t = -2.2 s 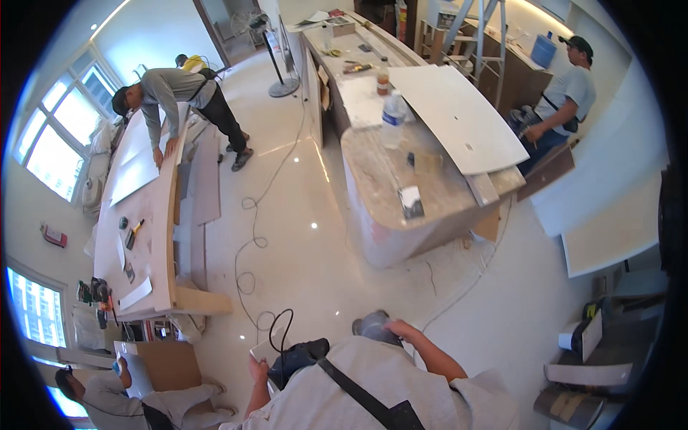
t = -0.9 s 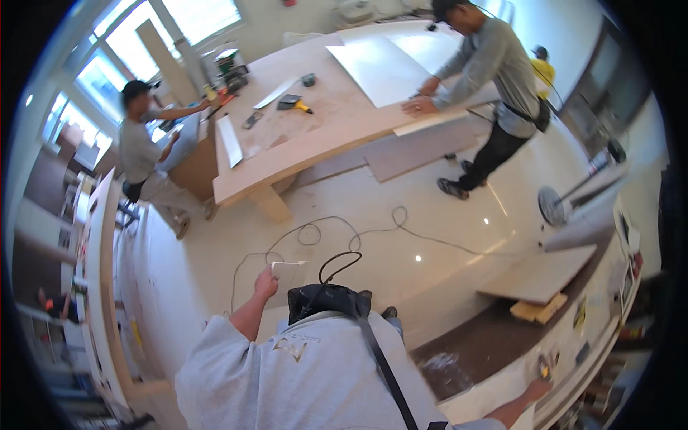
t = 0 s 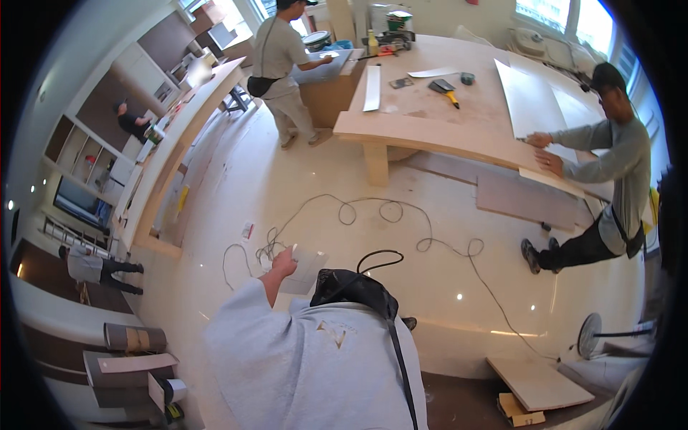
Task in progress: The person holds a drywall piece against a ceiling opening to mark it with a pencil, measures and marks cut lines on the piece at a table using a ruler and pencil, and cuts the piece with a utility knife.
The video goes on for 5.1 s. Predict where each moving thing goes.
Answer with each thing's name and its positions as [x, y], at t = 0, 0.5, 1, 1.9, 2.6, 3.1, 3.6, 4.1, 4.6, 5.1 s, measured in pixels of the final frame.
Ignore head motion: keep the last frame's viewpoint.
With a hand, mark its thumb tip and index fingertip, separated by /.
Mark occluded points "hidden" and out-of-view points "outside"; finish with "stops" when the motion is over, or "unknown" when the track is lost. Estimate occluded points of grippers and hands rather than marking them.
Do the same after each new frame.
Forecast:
drywall piece with pencil lines: [303, 269] [261, 277] [226, 258] [197, 227] [169, 118] [175, 116] [178, 115] [184, 119] [197, 102] [214, 73]
yellow utility knife: hidden hidden hidden [207, 133] [181, 114] [182, 112] [184, 111] [185, 109] [202, 94] [222, 72]
long steel saw blade with black and yellow handle: hidden hidden hidden [132, 191] [132, 191] [132, 191] [132, 191] [133, 192] [136, 163] [170, 111]
left hand: [296, 258]/[292, 246] [253, 268]/[247, 264] [215, 256]/[209, 254] [185, 225]/[183, 231] [159, 125]/[163, 125] [144, 176]/[144, 177] [132, 204]/[131, 202] [130, 205]/[129, 203] [130, 177]/[130, 179] [168, 121]/[167, 124]
right hand: outside [468, 372]/[484, 370] [341, 260]/[352, 254] [201, 136]/[205, 136] [176, 113]/[177, 115] [180, 111]/[182, 113] [179, 109]/[184, 112] [185, 113]/[189, 114] [199, 97]/[203, 96] [218, 70]/[221, 71]

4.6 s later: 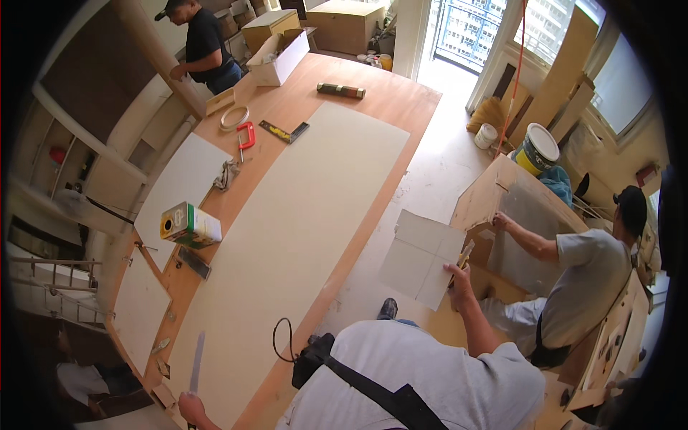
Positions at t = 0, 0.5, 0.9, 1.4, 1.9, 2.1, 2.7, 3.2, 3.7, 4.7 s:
drywall piece with pencil lines: [421, 258] [432, 128] [412, 98] [403, 91] [399, 90] [398, 96] [396, 90] stops
yellow utility knife: [462, 261] [454, 145] [435, 107] [406, 78] [392, 66] [405, 77] [393, 72] [432, 105] stops
long steel saw blade with black and yellow handle: [196, 371] [290, 219] [339, 117] [383, 106] [401, 93] [401, 95] [409, 100] [407, 94] stops
left hand: [187, 391]/[189, 397] [284, 258]/[273, 253] [333, 147]/[321, 143] [392, 128]/[379, 130] [415, 109]/[403, 108] [416, 109]/[405, 110] [422, 106]/[418, 111] [404, 101]/[401, 105] [392, 90]/[378, 86] [391, 91]/[379, 87]
right hand: [445, 261]/[446, 252] [443, 131]/[445, 134] [426, 98]/[425, 100] [404, 81]/[399, 86] [391, 69]/[395, 69] [401, 80]/[405, 81] [392, 76]/[395, 76] [434, 107]/[430, 103] stops

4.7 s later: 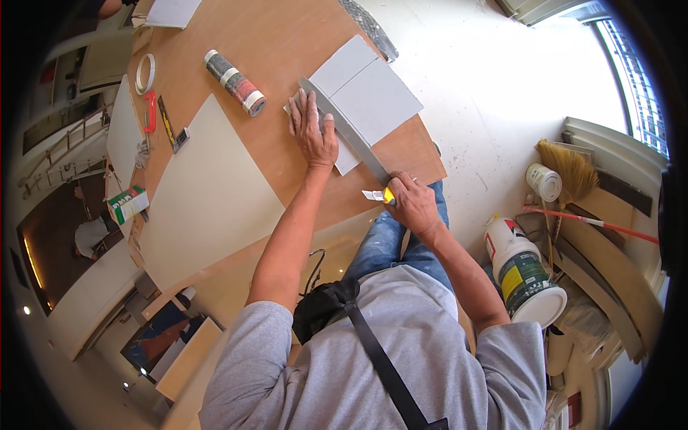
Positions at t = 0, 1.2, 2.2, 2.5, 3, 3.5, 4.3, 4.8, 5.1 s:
yellow utility knife: [385, 196] [383, 193] [339, 93] [324, 87] [323, 86] [327, 90] [377, 141] [395, 165] [384, 171]
long steel saw blade with black and yellow handle: [350, 137] [349, 136] [365, 151] [365, 151] [365, 151] [365, 151] [365, 151] [365, 151] [352, 133]
right hand: [391, 195]/[393, 185] [390, 192]/[392, 183] [341, 105]/[354, 98] [327, 93]/[340, 89] [328, 89]/[341, 87] [338, 106]/[350, 109] [389, 158]/[397, 150] [389, 184]/[407, 168] [384, 182]/[395, 168]

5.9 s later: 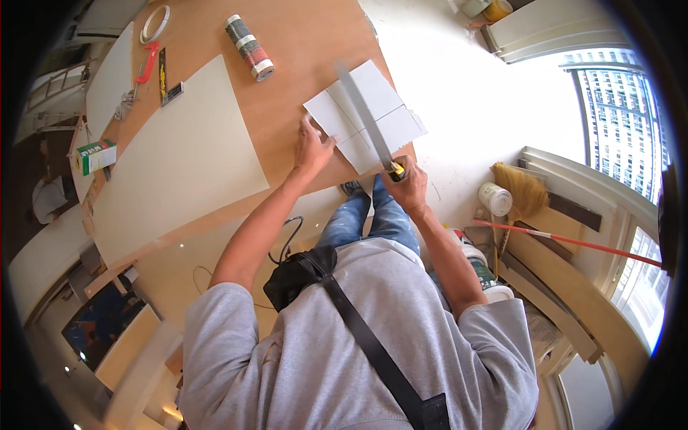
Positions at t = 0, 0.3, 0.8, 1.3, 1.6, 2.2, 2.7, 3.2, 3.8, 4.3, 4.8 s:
yellow utility knife: [396, 169] [385, 182] [380, 185] [380, 186] [381, 186] [381, 186] [381, 185] [373, 122] [337, 101] [332, 95] [375, 145]
long steel saw blade with black and yellow handle: [370, 127] [353, 139] [350, 137] [348, 135] [348, 134] [349, 134] [352, 133] [361, 146] stops
left hand: [337, 136]/[308, 115] [326, 108]/[298, 90] [326, 105]/[304, 83] [326, 102]/[304, 82] [327, 101]/[305, 83] [325, 101]/[305, 82] [324, 103]/[305, 83] [351, 134]/[325, 95] [350, 131]/[328, 96] [353, 135]/[330, 94] [355, 132]/[327, 94]
right hand: [386, 169]/[397, 163] [378, 181]/[386, 172] [377, 185]/[384, 175] [378, 182]/[385, 175] [381, 180]/[387, 175] [379, 180]/[387, 175] [381, 180]/[388, 174] [376, 136]/[386, 129] [348, 111]/[354, 105] [342, 113]/[346, 105] [386, 161]/[389, 152]

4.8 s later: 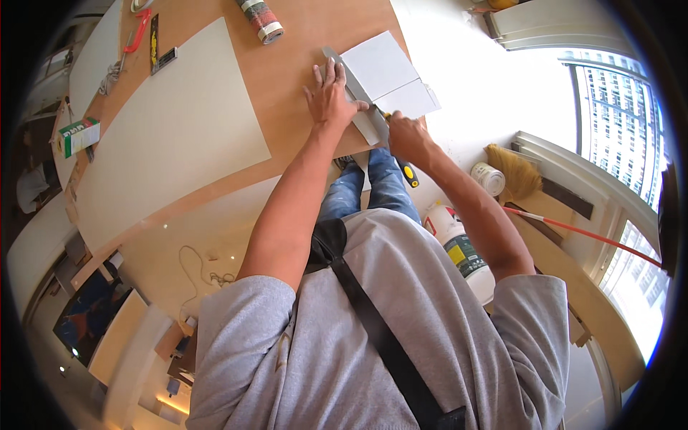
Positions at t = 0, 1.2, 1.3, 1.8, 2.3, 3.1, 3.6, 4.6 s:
drywall piece with pencil lines: [380, 86] [380, 91] [377, 91] [380, 96] [405, 94] [411, 81] [361, 69] [361, 86]
yellow utility knife: [385, 116] [382, 44] [354, 27] [373, 10] [448, 88] [445, 71] [401, 97] [361, 70]
long steel saw blade with black and yellow handle: [371, 113] [352, 16] [326, 2] outside stops
narrow drywall offcut strip: hidden hidden hidden hidden hidden [424, 76] [397, 76] [382, 70]
left hand: [364, 103]/[337, 62] [357, 103]/[319, 64] [358, 109]/[320, 64] [349, 114]/[312, 77] [373, 112]/[347, 105] [383, 70]/[357, 52] [317, 91]/[305, 70] [365, 85]/[350, 83]
right hand: [396, 133]/[399, 125] [400, 51]/[395, 45] [375, 30]/[370, 25] [376, 19]/[386, 11] [432, 90]/[435, 97] [431, 75]/[423, 71] [407, 76]/[395, 77] [367, 74]/[379, 70]

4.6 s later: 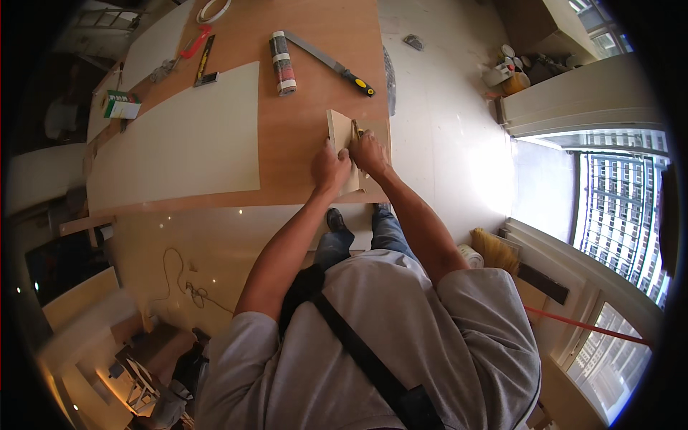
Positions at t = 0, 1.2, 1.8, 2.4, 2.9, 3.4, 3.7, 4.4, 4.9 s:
drywall piece with pencil lines: [343, 145] [303, 132] [378, 158] [378, 164] [379, 168] [381, 170] [363, 168] [362, 168] [367, 175]
yellow utility knife: [356, 133] [355, 147] [429, 164] [430, 174] [425, 160] [414, 189] [405, 146] [341, 161] [356, 207]
narrow drywall offcut strip: [373, 138] [354, 127] [337, 118] stops
left hand: [349, 146]/[340, 142] [297, 140]/[297, 128] [376, 192]/[384, 162] [354, 168]/[353, 154] [360, 168]/[352, 157] [360, 153]/[353, 138] [341, 164]/[331, 153] [333, 155]/[324, 151] [338, 158]/[329, 156]
right hand: [359, 138]/[372, 137] [365, 147]/[374, 138] [402, 161]/[402, 154] [409, 168]/[416, 171] [408, 163]/[418, 163] [401, 178]/[404, 181] [396, 151]/[407, 154] [345, 168]/[353, 165] [356, 221]/[366, 218]

